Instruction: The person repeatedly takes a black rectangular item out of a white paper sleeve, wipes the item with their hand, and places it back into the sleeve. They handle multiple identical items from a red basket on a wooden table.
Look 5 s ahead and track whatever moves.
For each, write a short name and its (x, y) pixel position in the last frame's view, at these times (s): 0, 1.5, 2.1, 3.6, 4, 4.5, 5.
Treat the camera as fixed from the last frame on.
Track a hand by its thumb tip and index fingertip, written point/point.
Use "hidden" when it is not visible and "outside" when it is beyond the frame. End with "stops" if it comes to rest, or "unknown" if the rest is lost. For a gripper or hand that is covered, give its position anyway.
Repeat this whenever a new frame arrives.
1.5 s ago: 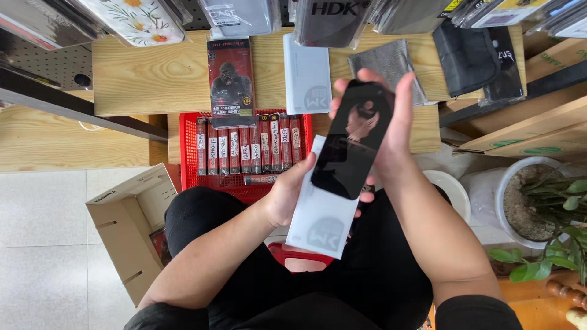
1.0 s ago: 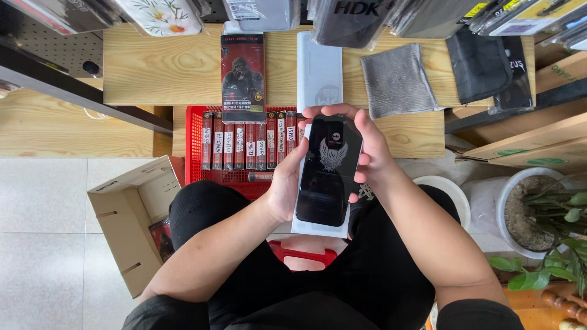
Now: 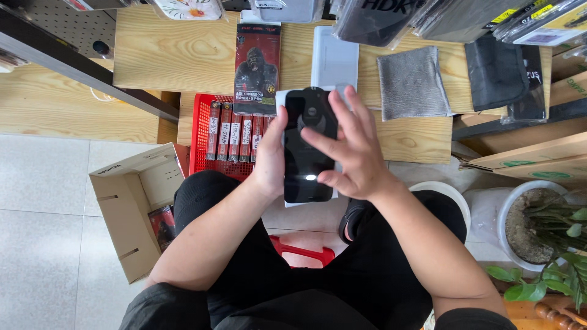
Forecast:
black glass screen protector: (306, 147) (300, 134) (320, 158) (326, 171) (324, 163) (322, 156) (294, 132)
white paper sleeve: (284, 151) (270, 89) (299, 112) (318, 129) (309, 121) (292, 106) (255, 90)
left hand: (282, 106)/(327, 110) (270, 93)/(322, 98) (302, 116)/(343, 123) (320, 132)/(357, 142) (310, 127)/(349, 139) (296, 112)/(341, 121) (263, 90)/(306, 86)
right hand: (318, 182)/(301, 132) (302, 221)/(279, 183) (341, 169)/(320, 120) (344, 174)/(327, 120) (352, 159)/(345, 103) (360, 154)/(358, 90) (334, 173)/(319, 113)

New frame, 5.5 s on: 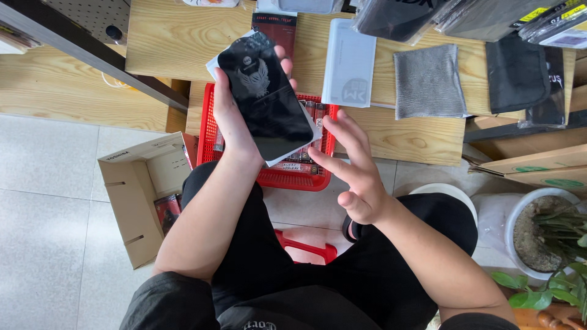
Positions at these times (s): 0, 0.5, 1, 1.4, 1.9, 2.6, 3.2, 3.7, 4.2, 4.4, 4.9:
black glass screen protector: (264, 97) (286, 108) (273, 104) (281, 106) (308, 120) (341, 146) (353, 138) (386, 137) (394, 142) stops
white paper sleeve: (289, 153) (274, 143) (278, 166) (269, 148) (288, 134) (328, 153) (334, 129) (299, 124) (319, 133) stops
left hand: (218, 65)/(272, 44) (242, 74)/(266, 53) (222, 70)/(255, 47) (230, 72)/(259, 54) (286, 87)/(298, 62) (360, 171)/(368, 112) (362, 154)/(341, 86) (290, 94)/(306, 58) (314, 102)/(326, 112) (319, 104)/(325, 113) (323, 110)/(325, 110)
right hand: (346, 199)/(309, 152) (318, 212)/(296, 168) (341, 195)/(323, 145) (335, 204)/(318, 154) (331, 225)/(299, 182) (376, 174)/(358, 121) (369, 132)/(362, 88) (438, 108)/(378, 86) (450, 110)/(384, 95) (454, 109)/(387, 89) (454, 107)/(388, 86)

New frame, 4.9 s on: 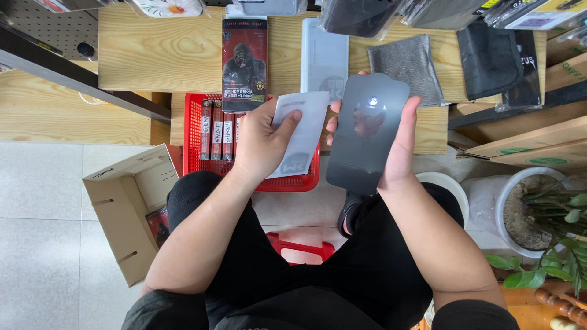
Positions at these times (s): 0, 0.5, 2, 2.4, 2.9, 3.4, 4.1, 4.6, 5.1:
black glass screen protector: (368, 134) (364, 138) (364, 138) (371, 136) (394, 121) (401, 109) (368, 112) (323, 115) hidden
white paper sleeve: (299, 136) (296, 137) (312, 134) (317, 147) (302, 149) (309, 134) (321, 140) (315, 161) (315, 164)
left hand: (296, 112)/(299, 111) (299, 109)/(299, 106) (317, 134)/(315, 133) (318, 138)/(327, 118) (313, 126)/(309, 133) (319, 128)/(319, 124) (326, 140)/(328, 133) (325, 124)/(321, 147) (323, 123)/(326, 137)
right hand: (420, 99)/(356, 82) (411, 115)/(353, 87) (405, 136)/(371, 81) (416, 123)/(377, 74) (451, 118)/(408, 65) (471, 98)/(458, 48) (408, 95)/(418, 71) (329, 137)/(325, 104) (326, 143)/(326, 119)

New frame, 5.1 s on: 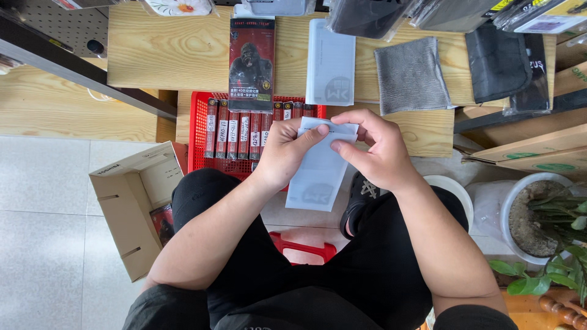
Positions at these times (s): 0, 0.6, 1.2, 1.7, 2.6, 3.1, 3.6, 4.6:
white paper sleeve: (321, 165) (326, 162) (294, 137) (323, 132) (321, 147) (288, 114) (243, 65) (254, 61)
white paper sleeve: (331, 62) (331, 62) (331, 62) (331, 62) (331, 62) (331, 62) (331, 62) (340, 71)
left hand: (330, 124)/(332, 139) (339, 137)/(340, 131) (271, 90)/(284, 108) (302, 114)/(300, 130) (317, 111)/(312, 128) (260, 76)/(259, 67) (230, 61)/(234, 50) (276, 90)/(247, 54)
right hand: (332, 144)/(332, 121) (341, 135)/(341, 123) (293, 187)/(296, 198) (309, 154)/(302, 165) (349, 117)/(339, 127) (297, 146)/(293, 159) (324, 115)/(322, 132) (347, 90)/(348, 92)

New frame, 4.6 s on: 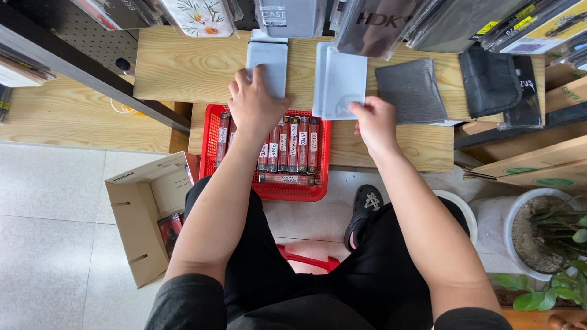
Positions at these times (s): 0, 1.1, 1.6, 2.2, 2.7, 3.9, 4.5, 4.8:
white paper sleeve: (344, 83) (305, 168) (310, 139) (301, 140) (314, 139) (346, 192) (307, 196) (293, 182)
black glass screen protector: hidden hidden (317, 101) (302, 84) (309, 80) (391, 141) (336, 185) (323, 169)
left hand: (286, 101)/(262, 70) (273, 130)/(341, 139) (278, 120)/(338, 131) (275, 116)/(338, 126) (292, 122)/(347, 132) (343, 162)/(391, 180) (317, 145)/(357, 161) (299, 124)/(348, 142)
right hand: (351, 102)/(351, 105) (296, 186)/(299, 197) (300, 181)/(301, 177) (305, 183)/(302, 191) (358, 150)/(346, 154) (458, 94)/(411, 85) (386, 124)/(346, 114) (370, 151)/(349, 105)

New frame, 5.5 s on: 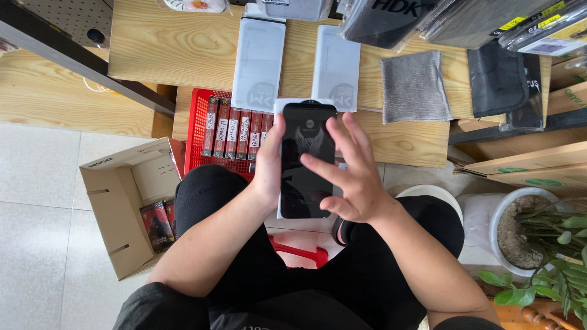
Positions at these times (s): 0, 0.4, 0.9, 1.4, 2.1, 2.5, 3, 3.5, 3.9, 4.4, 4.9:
white paper sleeve: (280, 174) (265, 166) (296, 124) (273, 162) (292, 117) (309, 131) (270, 99) (313, 133) (321, 140) (293, 179) (290, 178)
black glass screen protector: (307, 160) (290, 147) (318, 171) (299, 154) (311, 168) (321, 181) (298, 144) (318, 181) (325, 185) (324, 165) (319, 164)
left hand: (279, 115)/(325, 118) (256, 99)/(310, 105) (300, 128)/(346, 135) (267, 105)/(326, 117) (291, 117)/(337, 128) (308, 134)/(346, 142) (267, 104)/(322, 117) (308, 138)/(337, 149) (327, 150)/(354, 158) (304, 127)/(342, 132) (297, 119)/(333, 129)
right hand: (325, 211)/(300, 160) (305, 254)/(274, 207) (339, 166)/(342, 110) (302, 235)/(276, 184) (318, 211)/(294, 165) (354, 173)/(343, 115) (290, 242)/(266, 204) (324, 193)/(306, 146) (343, 177)/(337, 120) (351, 164)/(352, 104) (352, 165)/(347, 104)

